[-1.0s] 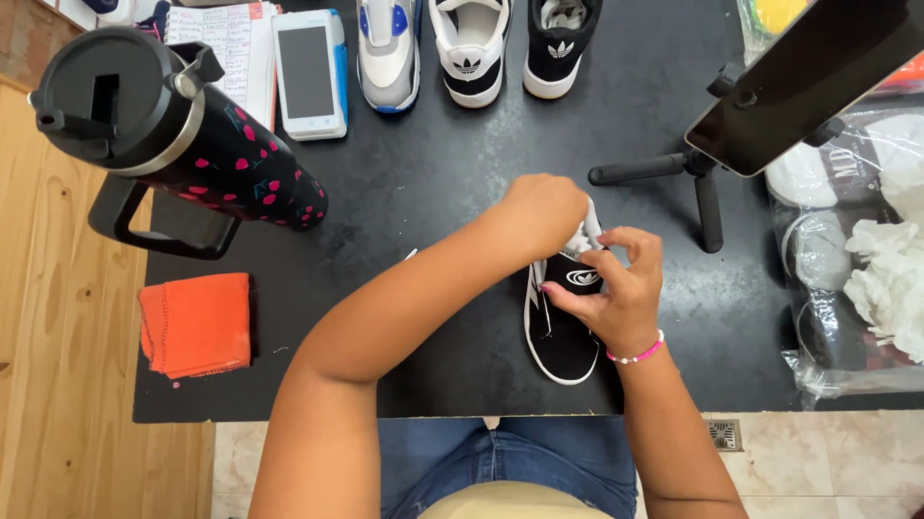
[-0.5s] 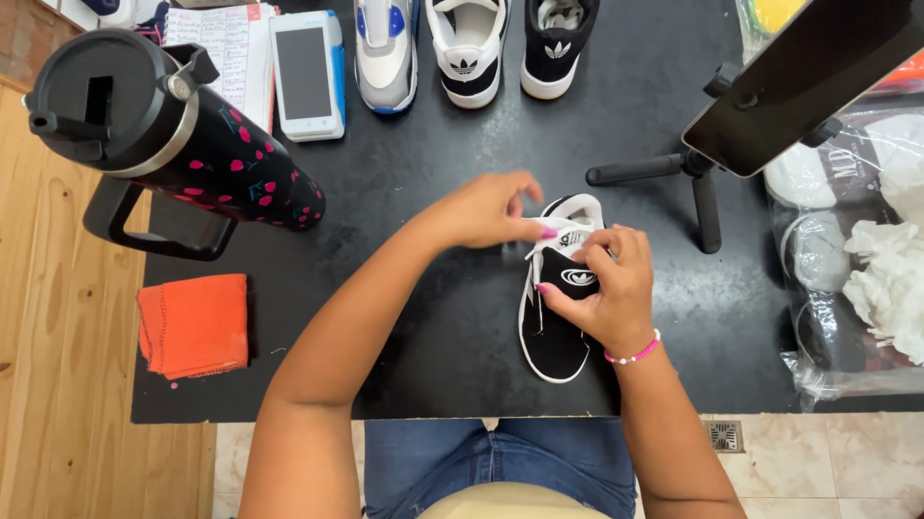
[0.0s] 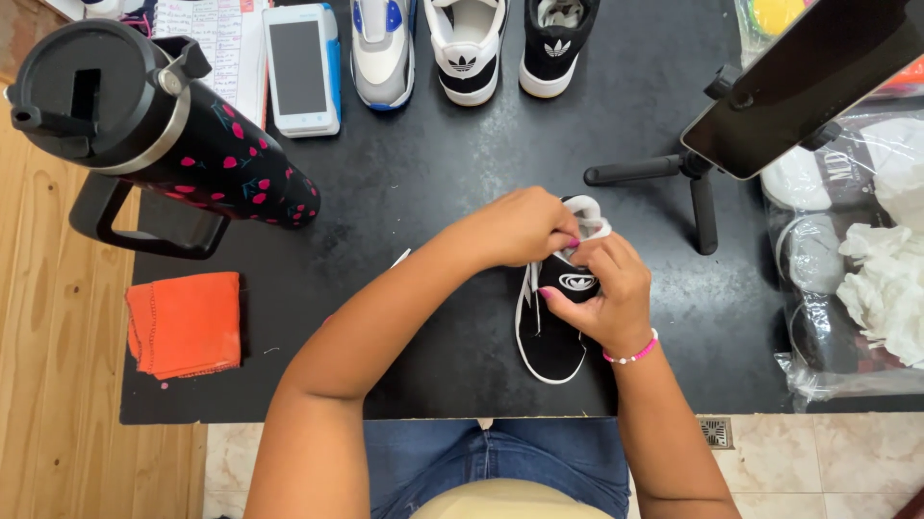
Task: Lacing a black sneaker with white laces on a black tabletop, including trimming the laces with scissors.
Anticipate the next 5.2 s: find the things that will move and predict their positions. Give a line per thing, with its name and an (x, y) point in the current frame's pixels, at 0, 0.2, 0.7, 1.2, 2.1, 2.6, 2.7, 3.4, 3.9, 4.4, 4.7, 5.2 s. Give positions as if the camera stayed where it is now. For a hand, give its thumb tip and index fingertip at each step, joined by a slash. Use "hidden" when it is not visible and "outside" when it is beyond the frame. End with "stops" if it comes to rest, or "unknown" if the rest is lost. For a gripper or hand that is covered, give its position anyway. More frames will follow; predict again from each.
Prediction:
unlaced black sneaker with white lining: (559, 293) (559, 294) (563, 292) (563, 290) (495, 284) (529, 183) (562, 138) (639, 32) (609, 50) stops
left hand: (572, 243)/(572, 249) (561, 226)/(574, 219) (547, 232)/(549, 237) (546, 315)/(553, 263) (366, 344)/(415, 327) (474, 276)/(467, 271) (503, 227)/(507, 208) (625, 111)/(623, 77) (590, 435)/(608, 384) (387, 331)/(356, 278) (349, 320)/(325, 287) (141, 217)/(129, 217)
right hand: (542, 284)/(572, 269) (554, 282)/(577, 259) (671, 253)/(619, 217) (713, 225)/(673, 226) (624, 249)/(651, 225) (653, 244)/(671, 226) (670, 244)/(686, 229) (683, 244)/(704, 229) (729, 236)/(747, 227) (642, 277)/(639, 254) (501, 339)/(536, 264) (486, 267)/(491, 293)

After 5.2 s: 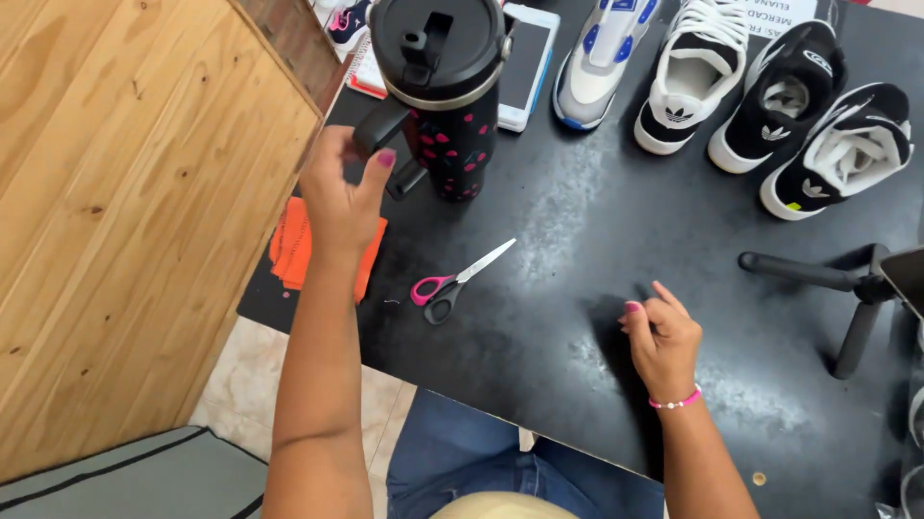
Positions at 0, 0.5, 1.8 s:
black tumbler with pink cherry print: (448, 98) (552, 173) (728, 432)
left hand: (392, 150)/(370, 145) (533, 241)/(470, 254) (584, 477)/(564, 492)
right hand: (629, 301)/(622, 326) (650, 286)/(635, 301) (646, 289)/(633, 306)

